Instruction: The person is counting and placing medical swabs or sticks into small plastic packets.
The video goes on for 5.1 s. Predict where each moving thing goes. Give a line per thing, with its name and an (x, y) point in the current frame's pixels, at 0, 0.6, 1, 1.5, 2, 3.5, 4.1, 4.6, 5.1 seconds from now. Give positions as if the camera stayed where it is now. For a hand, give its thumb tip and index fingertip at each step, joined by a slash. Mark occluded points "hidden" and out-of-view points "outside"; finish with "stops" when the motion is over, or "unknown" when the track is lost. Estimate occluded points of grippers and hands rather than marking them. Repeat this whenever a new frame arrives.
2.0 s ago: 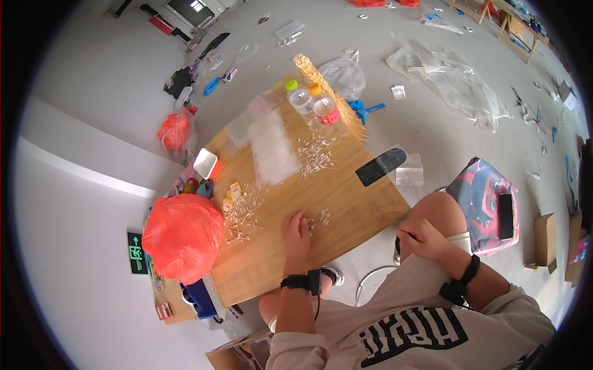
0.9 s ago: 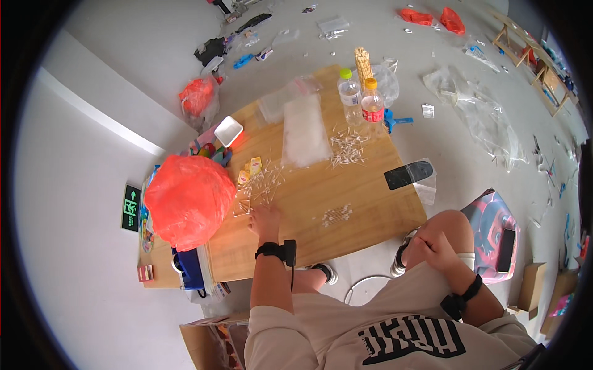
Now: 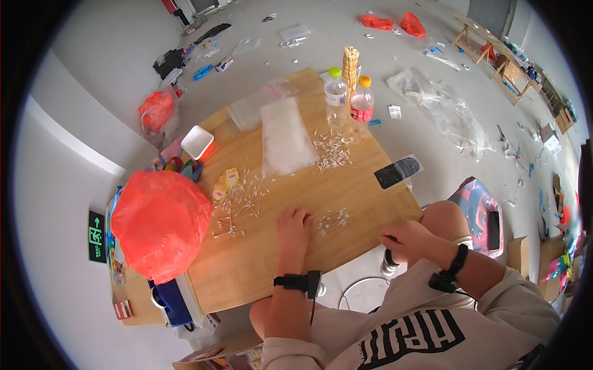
single cotton swab: (314, 213) (324, 209) (332, 211) hidden hidden hidden hidden hidden hidden
left hand: (312, 218)/(308, 217) (314, 215)/(310, 213) (321, 215)/(317, 214) (314, 215)/(317, 213) (295, 226)/(310, 202) (295, 228)/(305, 201) (272, 227)/(282, 203) (293, 224)/(306, 201) (286, 224)/(302, 201)
right hand: (383, 242)/(387, 242) (361, 215)/(353, 203) (361, 219)/(351, 203) (360, 216)/(351, 203) (363, 198)/(351, 185) (351, 198)/(337, 187) (328, 240)/(322, 210) (351, 197)/(339, 187) (337, 217)/(327, 208)

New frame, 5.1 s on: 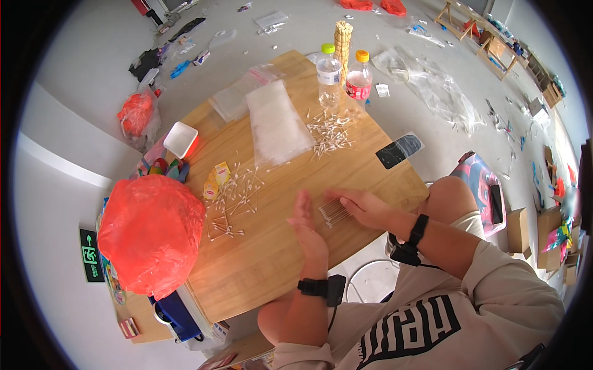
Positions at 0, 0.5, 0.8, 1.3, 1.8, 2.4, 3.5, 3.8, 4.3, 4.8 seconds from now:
left hand: (287, 218)/(301, 190) (295, 217)/(306, 191) (296, 218)/(305, 192) (301, 220)/(307, 192) (307, 204)/(309, 200) (310, 204)/(312, 201) stops
right hand: (341, 204)/(328, 195) (360, 185)/(344, 175) (362, 187)/(347, 175) (360, 194)/(345, 178) (360, 200)/(353, 194) (356, 199)/(351, 198) (357, 202)/(353, 201) (357, 202)/(353, 201) (353, 204)/(351, 200) (352, 206)/(351, 200)

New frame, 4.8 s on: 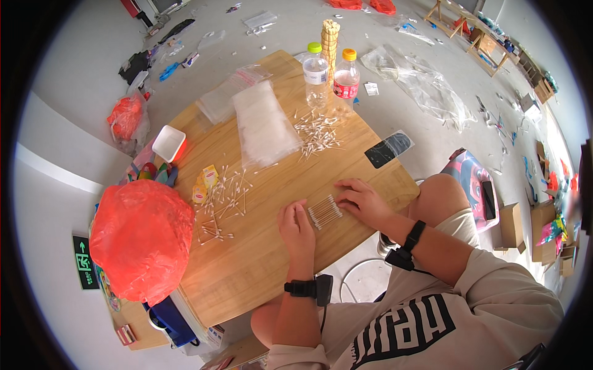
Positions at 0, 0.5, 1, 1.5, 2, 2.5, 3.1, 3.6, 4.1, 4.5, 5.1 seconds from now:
left hand: (298, 207)/(304, 205) (298, 206)/(304, 205) (299, 206)/(304, 205) (316, 212)/(304, 199) (327, 219)/(309, 197) (318, 211)/(307, 196) (286, 224)/(292, 193) (287, 224)/(293, 193) (278, 224)/(288, 194) unknown

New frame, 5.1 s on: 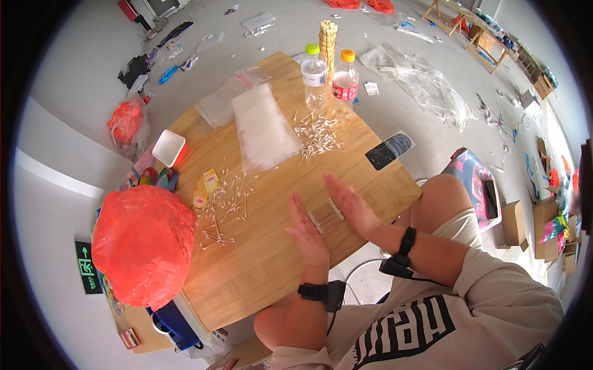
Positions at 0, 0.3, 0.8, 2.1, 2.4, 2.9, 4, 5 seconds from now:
left hand: (284, 227)/(292, 196) (287, 226)/(294, 195) (296, 223)/(291, 196) (341, 220)/(320, 197) (342, 223)/(321, 200) (343, 224)/(321, 202) (321, 224)/(307, 202) (331, 225)/(313, 201)
right hand: (348, 188)/(330, 176) (345, 191)/(328, 178) (354, 181)/(338, 170) (348, 241)/(339, 215) stops

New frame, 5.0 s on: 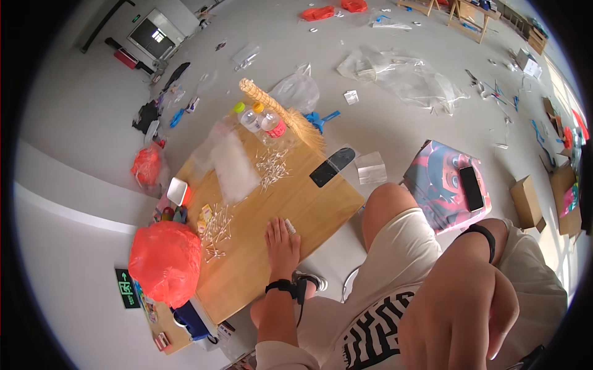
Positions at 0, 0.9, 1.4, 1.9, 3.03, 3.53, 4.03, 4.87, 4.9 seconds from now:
bunch of cotton swabs: (288, 228) (320, 190) (324, 181) (326, 177) (333, 170) (328, 168) (330, 172) (334, 164) (334, 164)
left hand: (298, 236)/(281, 219) (332, 197)/(310, 183) (336, 189)/(314, 175) (338, 183)/(316, 169) (346, 177)/(323, 163) (302, 184)/(304, 166) (301, 180)/(304, 163) (303, 177)/(307, 159) (304, 177)/(308, 159)
right hand: (496, 361)/outside (360, 171)/(350, 158) (344, 179)/(328, 161) (346, 177)/(330, 163) (345, 179)/(330, 164) (354, 135)/(346, 141) (344, 154)/(336, 154) unknown

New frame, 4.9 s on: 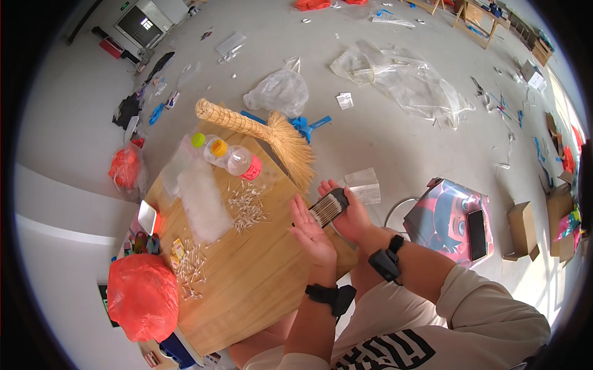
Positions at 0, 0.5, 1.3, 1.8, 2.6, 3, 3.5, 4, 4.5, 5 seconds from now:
left hand: (287, 229)/(293, 198) (290, 228)/(295, 196) (287, 240)/(290, 210) (293, 239)/(295, 210) (297, 246)/(296, 217) (298, 246)/(297, 216) (285, 228)/(288, 200) (283, 226)/(285, 197) (210, 271)/(215, 261) (198, 297)/(195, 293)

